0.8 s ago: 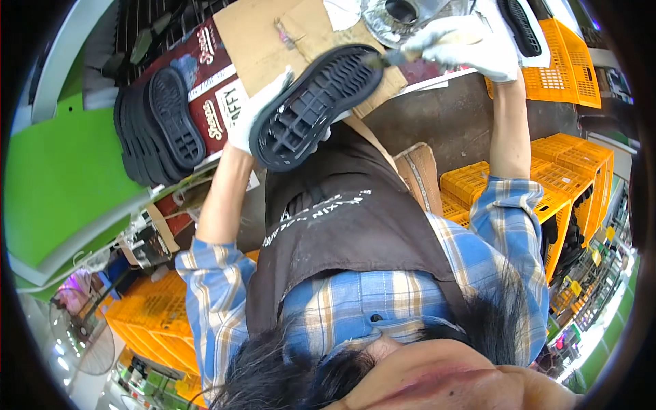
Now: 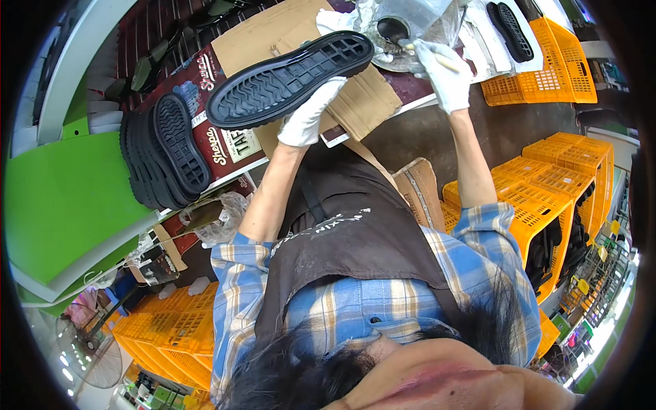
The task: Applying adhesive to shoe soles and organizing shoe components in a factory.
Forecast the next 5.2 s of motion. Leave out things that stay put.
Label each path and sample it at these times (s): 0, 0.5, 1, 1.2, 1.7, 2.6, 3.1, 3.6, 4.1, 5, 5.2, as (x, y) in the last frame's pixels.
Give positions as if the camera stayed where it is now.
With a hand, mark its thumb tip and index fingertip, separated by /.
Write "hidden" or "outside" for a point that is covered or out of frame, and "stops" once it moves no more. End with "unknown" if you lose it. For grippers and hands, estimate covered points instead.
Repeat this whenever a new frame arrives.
black rubber shoe sole: (291, 80) (307, 77) (332, 81) (338, 88) (358, 120) (344, 117) (315, 82) (275, 102) (319, 113) (325, 124) (327, 129)
wooden-handled glue brush: (425, 53) (417, 64) (344, 106) (322, 107) (370, 97) (402, 62) (397, 100) (406, 67) (397, 99) (390, 93) (413, 70)
left hand: (329, 88)/(330, 67) (364, 80)/(362, 63) (380, 95)/(368, 76) (389, 107)/(372, 85) (362, 155)/(373, 137) (336, 112)/(326, 79) (299, 82)/(291, 50) (296, 71)/(318, 55) (308, 56)/(325, 48) (271, 94)/(339, 114) (275, 98)/(344, 116)
right hand: (419, 51)/(415, 46) (421, 70)/(421, 49) (335, 117)/(329, 99) (330, 111)/(321, 101) (388, 99)/(371, 92) (392, 70)/(388, 62) (392, 107)/(377, 97) (395, 72)/(387, 68) (386, 102)/(375, 94) (408, 111)/(393, 97) (406, 90)/(392, 76)

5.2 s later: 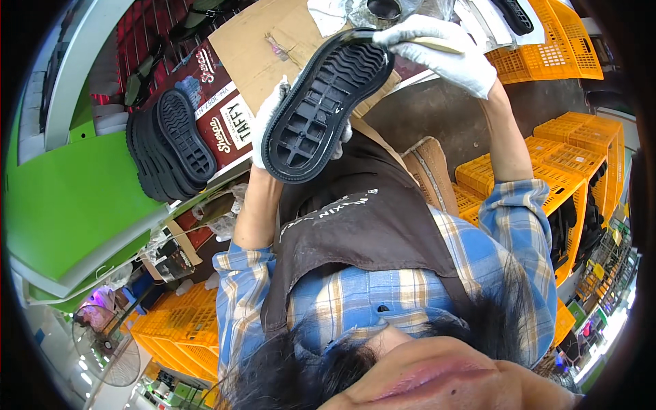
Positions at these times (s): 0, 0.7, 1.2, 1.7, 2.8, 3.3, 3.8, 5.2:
black rubber shoe sole: (324, 105) (325, 91) hidden hidden hidden hidden hidden hidden
wooden-handled glue brush: (405, 39) (389, 35) (419, 12) (494, 112) (445, 124) (394, 97) hidden outside
left hand: (270, 79)/(340, 91) (280, 92)/(319, 76) unknown
right hand: (400, 59)/(385, 47) (378, 41)/(365, 26) (442, 31)/(427, 16) (487, 108)/(482, 92) (428, 125)/(434, 122) (378, 106)/(383, 98) (442, 129)/(447, 124) outside/(402, 1)

